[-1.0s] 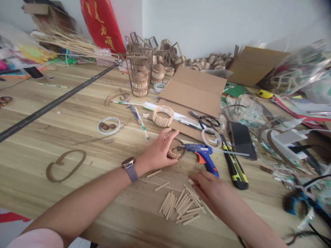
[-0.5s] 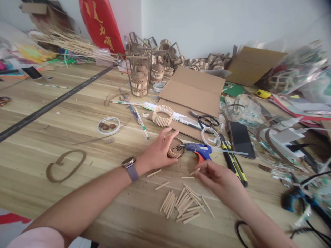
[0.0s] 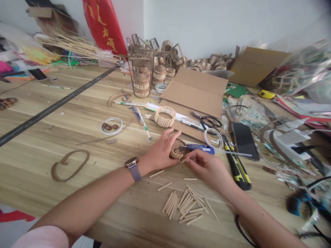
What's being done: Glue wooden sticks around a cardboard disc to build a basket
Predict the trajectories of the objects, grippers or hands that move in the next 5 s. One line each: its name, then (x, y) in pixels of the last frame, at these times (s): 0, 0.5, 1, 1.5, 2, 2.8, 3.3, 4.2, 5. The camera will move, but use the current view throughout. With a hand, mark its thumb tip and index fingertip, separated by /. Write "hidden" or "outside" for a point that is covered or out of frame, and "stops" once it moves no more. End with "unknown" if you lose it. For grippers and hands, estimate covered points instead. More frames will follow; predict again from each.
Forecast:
blue hot glue gun: (204, 149) (204, 149) (204, 149) (204, 149) (205, 153) (208, 152) (223, 159) (218, 165) (213, 168)
right hand: (186, 159)/(186, 162) (184, 157)/(183, 159) (185, 157)/(183, 159) (195, 154)/(191, 151) (204, 163)/(207, 162) (207, 163)/(211, 163) (210, 166)/(210, 167) (206, 170)/(202, 167) (201, 173)/(200, 173)

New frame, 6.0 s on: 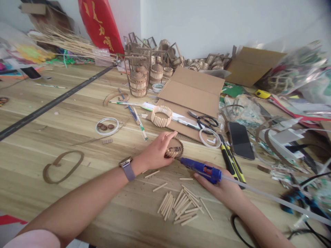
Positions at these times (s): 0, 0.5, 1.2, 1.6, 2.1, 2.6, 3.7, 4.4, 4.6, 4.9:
blue hot glue gun: (205, 169) (204, 170) (203, 171) (203, 171) (203, 170) (213, 162) (203, 149) stops
right hand: (195, 173)/(196, 175) (195, 174)/(197, 176) (195, 173)/(197, 176) (195, 173)/(199, 177) (195, 173)/(198, 176) (200, 164)/(200, 165) (178, 154)/(177, 157) (176, 154)/(175, 157) (181, 155)/(179, 154) (189, 176)/(189, 180)

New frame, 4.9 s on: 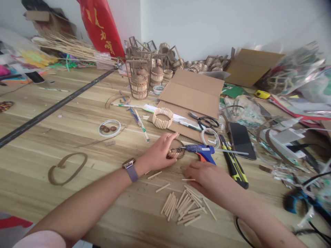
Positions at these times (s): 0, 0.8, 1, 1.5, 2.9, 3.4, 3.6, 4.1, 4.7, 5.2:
blue hot glue gun: (204, 152) (204, 152) (204, 152) (204, 152) (204, 152) (204, 153) (204, 153) (221, 156) (212, 167) (209, 168)
short wooden stick: (189, 179) (186, 161) (184, 160) (180, 157) (178, 156) hidden hidden hidden hidden hidden
right hand: (191, 177)/(191, 181) (190, 160)/(188, 164) (190, 158)/(185, 161) (184, 157)/(178, 152) (183, 155)/(180, 153) (206, 159)/(209, 160) (204, 161)/(208, 163) (208, 162)/(210, 162) (200, 172)/(198, 167) (200, 171)/(201, 173)

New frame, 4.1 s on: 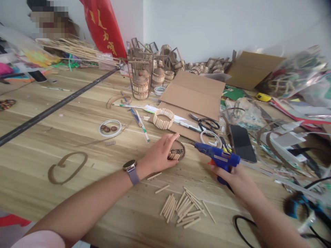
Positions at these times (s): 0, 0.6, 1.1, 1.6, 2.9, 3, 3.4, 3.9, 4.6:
blue hot glue gun: (221, 158) (212, 169) (209, 170) (207, 170) (204, 156) (204, 154) (201, 151) stops
short wooden stick: hidden hidden hidden hidden hidden (191, 193) (191, 193) (188, 190) (183, 160)
right hand: (208, 164)/(210, 164) (200, 174)/(198, 169) (200, 173)/(201, 175) (198, 173)/(200, 177) (203, 162)/(201, 164) (205, 161)/(203, 160) (196, 182)/(195, 179) (190, 187)/(190, 194) (188, 160)/(185, 161)

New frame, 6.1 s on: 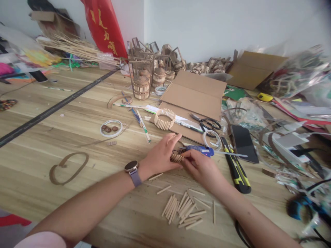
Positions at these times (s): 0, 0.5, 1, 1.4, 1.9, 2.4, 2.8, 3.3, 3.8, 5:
blue hot glue gun: (204, 152) (204, 152) (204, 154) (207, 154) (219, 164) (216, 168) (214, 169) (212, 170) (212, 169) (208, 155)
left hand: (181, 165)/(183, 135) (179, 160)/(182, 135) stops
right hand: (185, 159)/(182, 161) (187, 157)/(184, 154) (204, 162)/(208, 163) (206, 163)/(208, 164) (208, 169)/(208, 171) (203, 173)/(202, 173) (203, 173)/(200, 171) (202, 173)/(200, 171) (201, 173)/(199, 172) (209, 161)/(210, 164)

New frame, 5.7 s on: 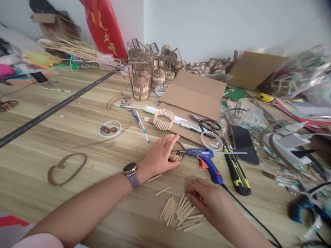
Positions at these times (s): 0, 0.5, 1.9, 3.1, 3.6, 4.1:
short wooden stick: (194, 193) (193, 193) (196, 176) (181, 159) stops
right hand: (190, 192)/(188, 199) (192, 190)/(190, 196) (198, 177)/(193, 174) (185, 160)/(180, 161) stops

